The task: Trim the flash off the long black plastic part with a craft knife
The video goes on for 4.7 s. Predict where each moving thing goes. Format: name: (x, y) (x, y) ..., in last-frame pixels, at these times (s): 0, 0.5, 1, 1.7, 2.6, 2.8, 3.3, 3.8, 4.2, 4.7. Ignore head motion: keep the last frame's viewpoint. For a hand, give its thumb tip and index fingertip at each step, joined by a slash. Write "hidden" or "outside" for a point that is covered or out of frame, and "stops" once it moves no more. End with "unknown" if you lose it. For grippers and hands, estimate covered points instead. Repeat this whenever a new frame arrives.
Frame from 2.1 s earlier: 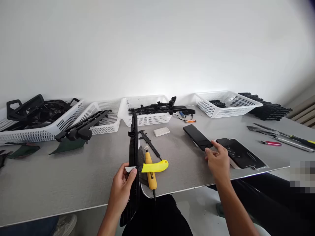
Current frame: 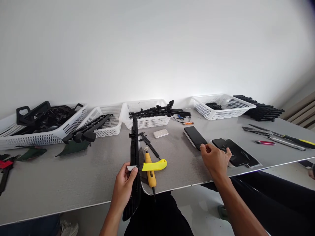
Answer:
yellow craft knife: (149, 167) (149, 167) (149, 166) (148, 166) (148, 166) (147, 166) (150, 166) (151, 171) stops
right hand: (202, 145)/(203, 153) (201, 146)/(203, 154) (201, 147)/(203, 154) (201, 149)/(202, 156) (160, 173)/(154, 162) (153, 170)/(149, 163) (155, 171)/(154, 168) (154, 175)/(156, 174) (154, 175)/(157, 175) (155, 175)/(158, 178)

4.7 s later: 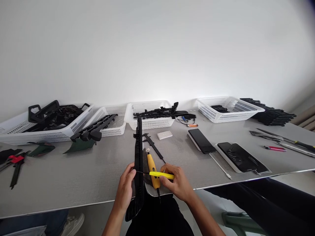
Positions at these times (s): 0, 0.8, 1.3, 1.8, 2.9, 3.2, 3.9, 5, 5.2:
long black plastic part: (139, 168) (141, 168) (140, 168) (141, 169) (139, 169) (139, 169) (139, 169) (140, 176) (140, 177)
yellow craft knife: (155, 174) (159, 176) (158, 177) (159, 178) (159, 185) (159, 184) (159, 184) (161, 179) (161, 177)
left hand: (137, 167)/(141, 164) (134, 169)/(142, 164) (134, 168)/(142, 163) (134, 168)/(143, 164) (134, 167)/(142, 163) (133, 167)/(141, 163) (134, 166)/(142, 162) (136, 172)/(140, 165) (137, 175)/(142, 164)
right hand: (160, 176)/(162, 179) (161, 177)/(163, 183) (161, 179)/(163, 185) (161, 179)/(164, 185) (159, 178)/(168, 187) (159, 178)/(169, 188) (159, 177)/(169, 187) (162, 173)/(171, 184) (163, 171)/(172, 183)

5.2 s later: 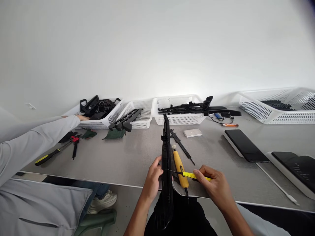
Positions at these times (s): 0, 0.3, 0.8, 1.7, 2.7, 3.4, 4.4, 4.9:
long black plastic part: (166, 170) (166, 170) (166, 172) (168, 169) (167, 170) (165, 169) (166, 175) (166, 178)
yellow craft knife: (189, 174) (190, 174) (190, 174) (186, 171) (188, 171) (188, 172) (191, 169) (191, 167)
left hand: (163, 167)/(167, 158) (163, 160)/(167, 161) (164, 160)/(169, 163) (163, 160)/(166, 155) (162, 159)/(166, 158) (162, 159)/(165, 159) (166, 160)/(168, 159) (169, 164)/(169, 165)
right hand: (192, 169)/(201, 183) (192, 169)/(201, 183) (193, 169)/(200, 183) (186, 174)/(186, 177) (187, 173)/(189, 179) (188, 173)/(191, 179) (190, 171)/(191, 176) (191, 170)/(192, 171)

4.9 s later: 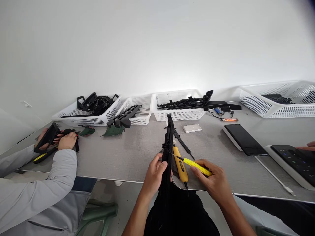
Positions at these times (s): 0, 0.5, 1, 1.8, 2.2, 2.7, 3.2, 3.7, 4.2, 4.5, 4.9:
yellow craft knife: (190, 163) (189, 166) (189, 164) (190, 164) (189, 165) (186, 167) stops
right hand: (191, 165)/(191, 167) (190, 168)/(190, 170) (190, 167)/(189, 168) (191, 165)/(191, 167) (190, 167)/(189, 169) (186, 169)/(187, 170) stops

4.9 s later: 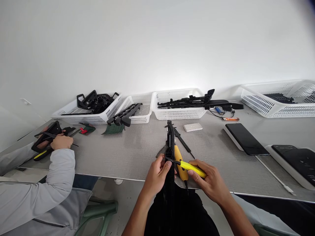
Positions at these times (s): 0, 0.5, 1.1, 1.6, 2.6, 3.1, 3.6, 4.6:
long black plastic part: (170, 177) (170, 180) (170, 180) (169, 182) (170, 183) (168, 183) (168, 185) (168, 186)
yellow craft knife: (187, 166) (189, 165) (190, 165) (190, 166) (190, 164) (190, 164) (191, 162) (193, 161)
left hand: (172, 159)/(172, 161) (174, 162)/(175, 162) (173, 162)/(173, 167) (173, 165)/(175, 167) (173, 162)/(174, 164) stops
right hand: (187, 169)/(186, 171) (190, 166)/(188, 171) (193, 165)/(195, 172) (190, 166)/(192, 170) (190, 164)/(190, 166) (190, 165)/(190, 166) (191, 165)/(192, 165) (192, 162)/(192, 164)

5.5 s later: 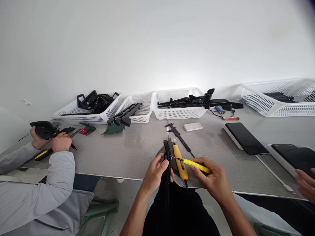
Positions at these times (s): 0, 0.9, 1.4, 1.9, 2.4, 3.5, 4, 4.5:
left hand: (169, 158)/(173, 159) (169, 158)/(172, 154) (169, 158)/(172, 154) (169, 158)/(173, 154) (170, 159)/(173, 154) (170, 159)/(173, 154) (169, 158)/(173, 154) (169, 158)/(169, 149)

